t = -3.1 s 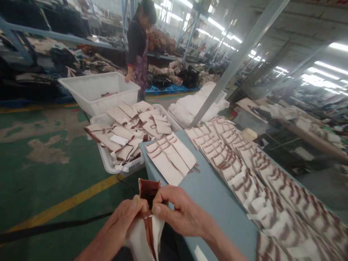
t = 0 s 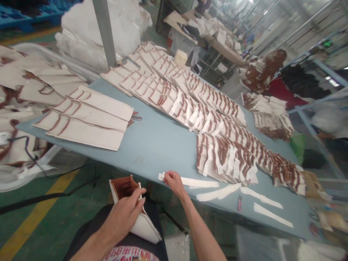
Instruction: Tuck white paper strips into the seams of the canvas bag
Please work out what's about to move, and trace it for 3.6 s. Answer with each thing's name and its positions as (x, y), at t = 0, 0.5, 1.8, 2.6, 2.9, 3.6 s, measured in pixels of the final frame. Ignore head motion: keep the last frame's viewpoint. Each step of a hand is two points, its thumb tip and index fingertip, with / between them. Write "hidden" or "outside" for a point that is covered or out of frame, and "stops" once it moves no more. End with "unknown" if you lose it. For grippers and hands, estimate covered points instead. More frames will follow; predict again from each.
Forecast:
cream canvas bag with brown lining: (136, 210) (161, 205) (167, 203) (137, 215) (89, 259) (98, 253)
white paper strip: (190, 182) (198, 178) (247, 190) (158, 195) (87, 240) outside
left hand: (141, 198)/(146, 192) (161, 189)/(162, 180) (161, 185)/(161, 178) (147, 203)/(146, 202) (122, 226)/(115, 238) (98, 213)/(98, 226)
right hand: (160, 175)/(162, 176) (174, 171)/(174, 176) (258, 175)/(254, 181) (159, 193)/(156, 188) (127, 224)/(111, 209) (109, 225)/(128, 230)

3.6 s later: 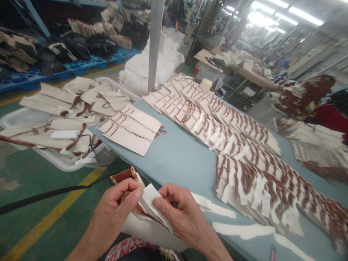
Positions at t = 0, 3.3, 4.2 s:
cream canvas bag with brown lining: (140, 217) hidden (128, 218)
white paper strip: (154, 203) (148, 212) (144, 201)
right hand: (152, 197)/(159, 210) (148, 198)/(150, 206) (154, 207)/(148, 191)

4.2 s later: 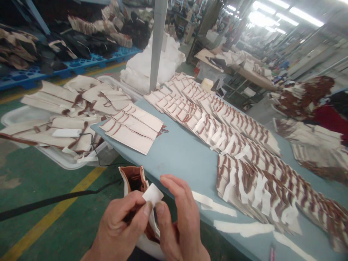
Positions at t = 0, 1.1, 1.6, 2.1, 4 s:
cream canvas bag with brown lining: (139, 214) hidden hidden (146, 216) (137, 209)
white paper strip: (153, 197) hidden (168, 206) (170, 199) (163, 206)

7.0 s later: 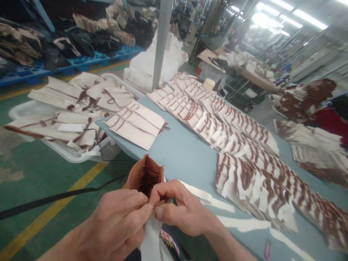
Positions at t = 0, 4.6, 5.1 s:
cream canvas bag with brown lining: (148, 199) (105, 94) (105, 94)
cream canvas bag with brown lining: (132, 134) (186, 102) (173, 155)
left hand: (137, 214)/(156, 215) (144, 136)/(142, 132) (144, 133)/(148, 137)
right hand: (152, 220)/(155, 217) (195, 68)/(198, 80) unknown

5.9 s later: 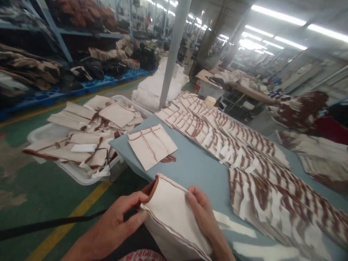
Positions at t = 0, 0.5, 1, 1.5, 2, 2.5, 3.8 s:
cream canvas bag with brown lining: (174, 217) (188, 222) (234, 241) (244, 258) (222, 260) (200, 250) (172, 232)
left hand: (145, 212)/(148, 208) (188, 214)/(193, 222) (219, 229)/(213, 232) (235, 244)/(231, 256) (214, 244)/(208, 257) (194, 233)/(192, 248) (179, 219)/(167, 243)
right hand: (187, 191)/(189, 202) (194, 197)/(192, 200) (247, 246)/(241, 241) outside/(238, 252) (220, 244)/(225, 256) (198, 232)/(201, 245) (172, 249)/(175, 256)

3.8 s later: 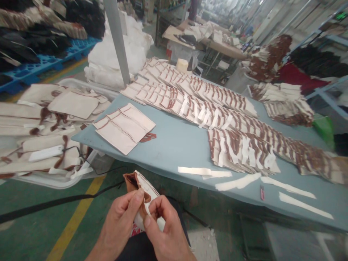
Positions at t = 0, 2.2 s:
cream canvas bag with brown lining: (144, 203) (125, 225)
right hand: (146, 216)/(150, 220) (117, 217)/(126, 225)

